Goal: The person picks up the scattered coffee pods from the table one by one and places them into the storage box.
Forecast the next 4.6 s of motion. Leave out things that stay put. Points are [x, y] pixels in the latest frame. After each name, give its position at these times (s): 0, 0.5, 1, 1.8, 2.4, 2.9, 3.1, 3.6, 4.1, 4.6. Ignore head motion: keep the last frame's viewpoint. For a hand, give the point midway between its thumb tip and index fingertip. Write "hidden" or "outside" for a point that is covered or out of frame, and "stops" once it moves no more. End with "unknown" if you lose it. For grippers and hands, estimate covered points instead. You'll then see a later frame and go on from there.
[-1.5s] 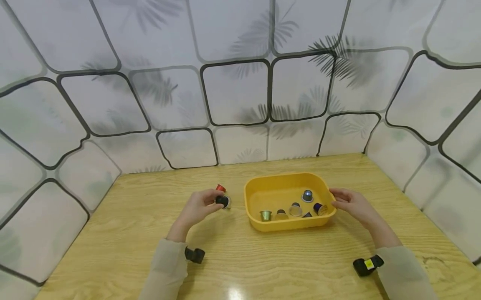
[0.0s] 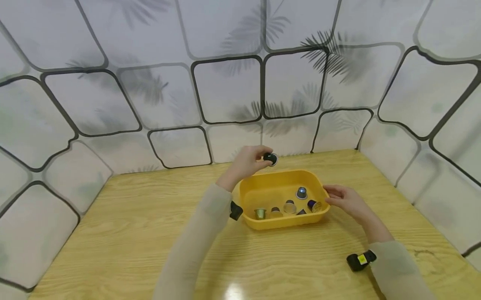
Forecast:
black coffee pod: [270, 158] [285, 151] [295, 169] [293, 185] [291, 190] [289, 192] stops
left hand: [273, 158] [289, 152] [299, 170] [295, 186] [292, 191] [291, 192] [290, 192] [293, 184] [297, 165] [285, 164]

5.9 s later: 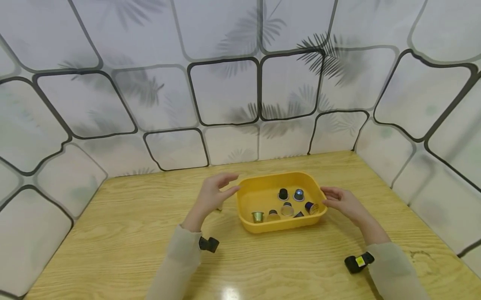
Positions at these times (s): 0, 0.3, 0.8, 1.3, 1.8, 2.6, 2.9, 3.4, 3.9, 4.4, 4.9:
green coffee pod: [219, 208] [219, 208] [219, 208] [219, 208] [219, 208] [219, 208] [220, 203] [220, 204] [221, 205] [220, 204] [222, 194]
left hand: [239, 182] [231, 185] [225, 188] [222, 190] [220, 194] [222, 200] [222, 201] [221, 205] [222, 206] [222, 204] [226, 194]

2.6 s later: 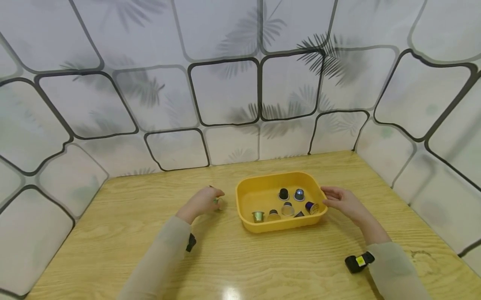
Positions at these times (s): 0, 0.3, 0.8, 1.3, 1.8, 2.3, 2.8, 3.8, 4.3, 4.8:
green coffee pod: [218, 203] [220, 203] [221, 204] [221, 205] [220, 204] [222, 194] [228, 188] [251, 190] [255, 193] [256, 198]
left hand: [223, 200] [223, 201] [222, 205] [222, 206] [222, 204] [226, 194] [231, 187] [255, 190] [259, 193] [255, 197]

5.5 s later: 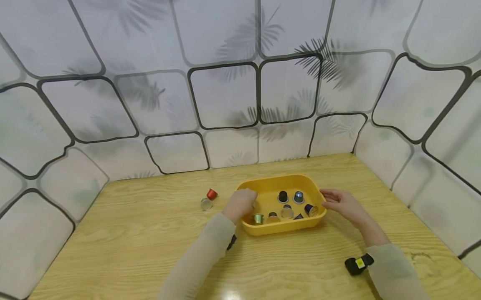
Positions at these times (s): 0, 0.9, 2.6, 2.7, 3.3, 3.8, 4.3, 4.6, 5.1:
left hand: [251, 205] [251, 207] [253, 190] [250, 189] [233, 188] [224, 187] [217, 190] [213, 192] [210, 195]

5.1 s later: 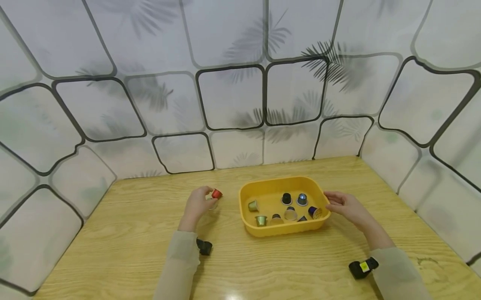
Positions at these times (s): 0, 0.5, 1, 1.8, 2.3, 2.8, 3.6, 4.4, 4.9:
green coffee pod: [211, 202] [211, 202] [211, 202] [210, 203] [210, 204] [210, 205] [212, 200] [218, 197] [229, 195]
left hand: [215, 195] [214, 197] [214, 199] [216, 205] [217, 208] [218, 209] [217, 201] [223, 197] [233, 194]

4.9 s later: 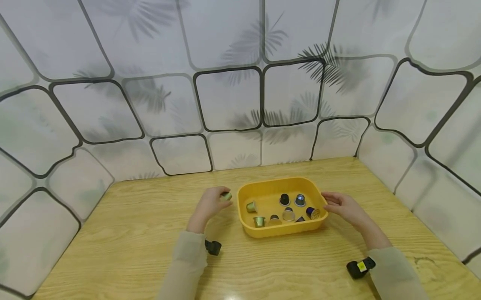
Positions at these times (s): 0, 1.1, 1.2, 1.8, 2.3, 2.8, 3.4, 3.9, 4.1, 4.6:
green coffee pod: [227, 196] [248, 194] [251, 195] [259, 200] [262, 204] [262, 207] [262, 208] stops
left hand: [231, 195] [253, 195] [255, 196] [264, 201] [266, 205] [265, 208] [266, 210] [266, 212] [265, 212] [262, 214]

